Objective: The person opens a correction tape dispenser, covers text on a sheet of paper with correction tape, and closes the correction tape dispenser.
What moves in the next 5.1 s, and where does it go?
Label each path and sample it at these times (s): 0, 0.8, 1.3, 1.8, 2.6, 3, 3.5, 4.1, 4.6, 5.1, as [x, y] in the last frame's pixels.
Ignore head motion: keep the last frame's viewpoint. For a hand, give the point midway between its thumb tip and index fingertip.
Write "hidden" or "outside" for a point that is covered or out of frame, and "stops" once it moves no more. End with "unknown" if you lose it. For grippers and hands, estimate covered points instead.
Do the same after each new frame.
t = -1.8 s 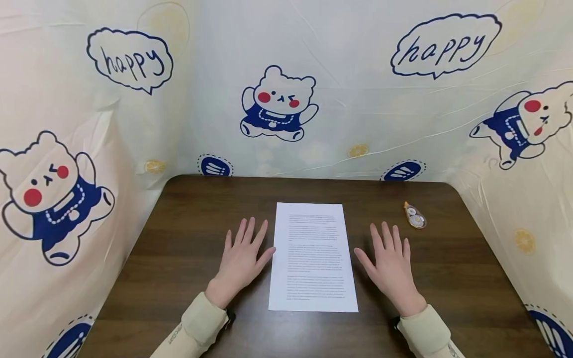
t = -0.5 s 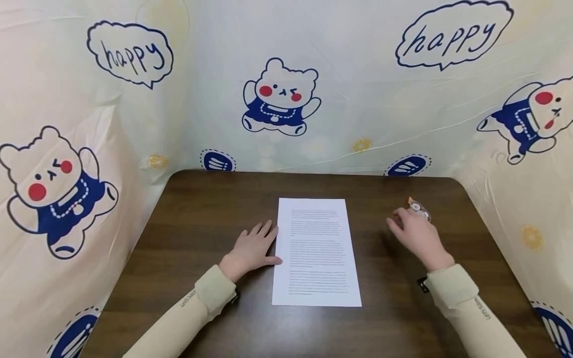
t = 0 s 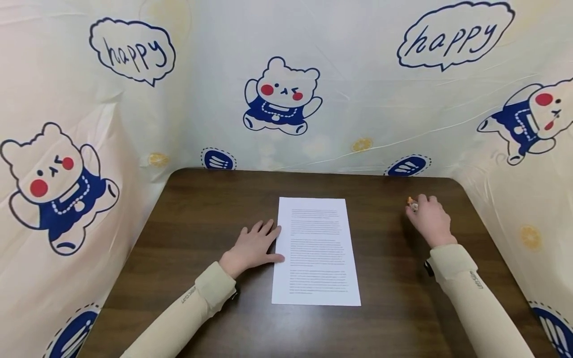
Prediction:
orange and clear correction tape dispenser: [415, 207] [415, 207] [413, 209] [399, 214] [368, 219] [354, 223] [340, 230] [331, 233] stops
right hand: [406, 206] [411, 213] [408, 214] [392, 216] [356, 220] [347, 226] [335, 233] [326, 236] stops

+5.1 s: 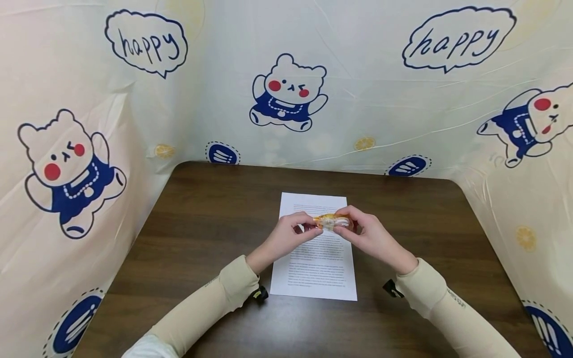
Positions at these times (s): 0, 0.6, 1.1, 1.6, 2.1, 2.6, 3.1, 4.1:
orange and clear correction tape dispenser: [333, 222] [338, 222] [343, 213] [331, 200] [309, 199] [301, 199] stops
left hand: [313, 232] [300, 235] [277, 226] stops
right hand: [326, 226] [327, 228] [332, 216] [317, 203] [297, 203] [290, 204] [291, 204] [295, 204]

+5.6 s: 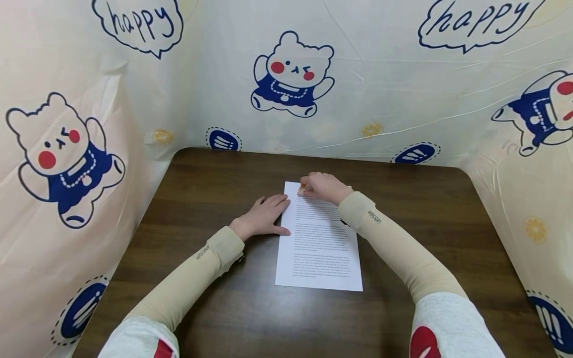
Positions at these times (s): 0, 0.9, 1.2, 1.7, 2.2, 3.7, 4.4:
orange and clear correction tape dispenser: [304, 188] [310, 189] [311, 189] [315, 190] [318, 190] [332, 190] [339, 191]
right hand: [295, 192] [300, 192] [301, 192] [305, 193] [309, 194] [321, 195] [330, 195]

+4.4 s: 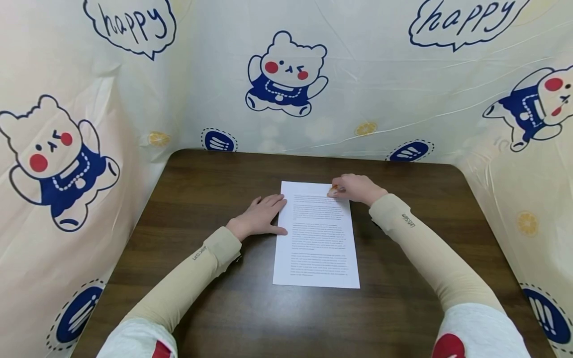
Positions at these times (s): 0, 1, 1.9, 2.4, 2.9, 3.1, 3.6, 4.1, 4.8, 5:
orange and clear correction tape dispenser: [335, 190] [343, 190] [347, 191] [347, 191] [340, 188] [334, 188] [314, 187] [302, 187] stops
right hand: [325, 194] [333, 195] [339, 195] [339, 196] [331, 193] [325, 193] [304, 192] [291, 192] stops

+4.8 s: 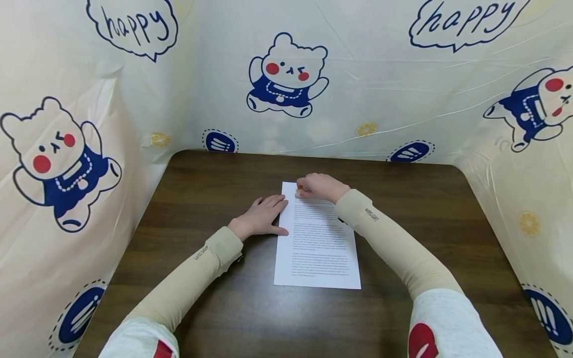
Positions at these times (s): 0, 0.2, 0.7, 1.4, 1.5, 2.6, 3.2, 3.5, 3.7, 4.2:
orange and clear correction tape dispenser: [301, 188] [301, 189] [303, 189] [308, 190] [309, 190] [317, 191] [321, 191] [323, 191] stops
right hand: [290, 193] [291, 193] [293, 194] [297, 195] [298, 195] [306, 196] [311, 197] [313, 196] stops

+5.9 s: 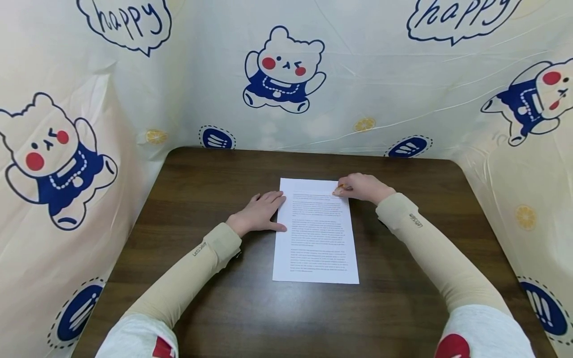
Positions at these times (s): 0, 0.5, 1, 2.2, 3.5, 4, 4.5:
orange and clear correction tape dispenser: [340, 188] [344, 188] [346, 189] [331, 187] [299, 186] [300, 188] [305, 188]
right hand: [331, 193] [335, 193] [336, 193] [321, 192] [288, 193] [290, 192] [295, 193]

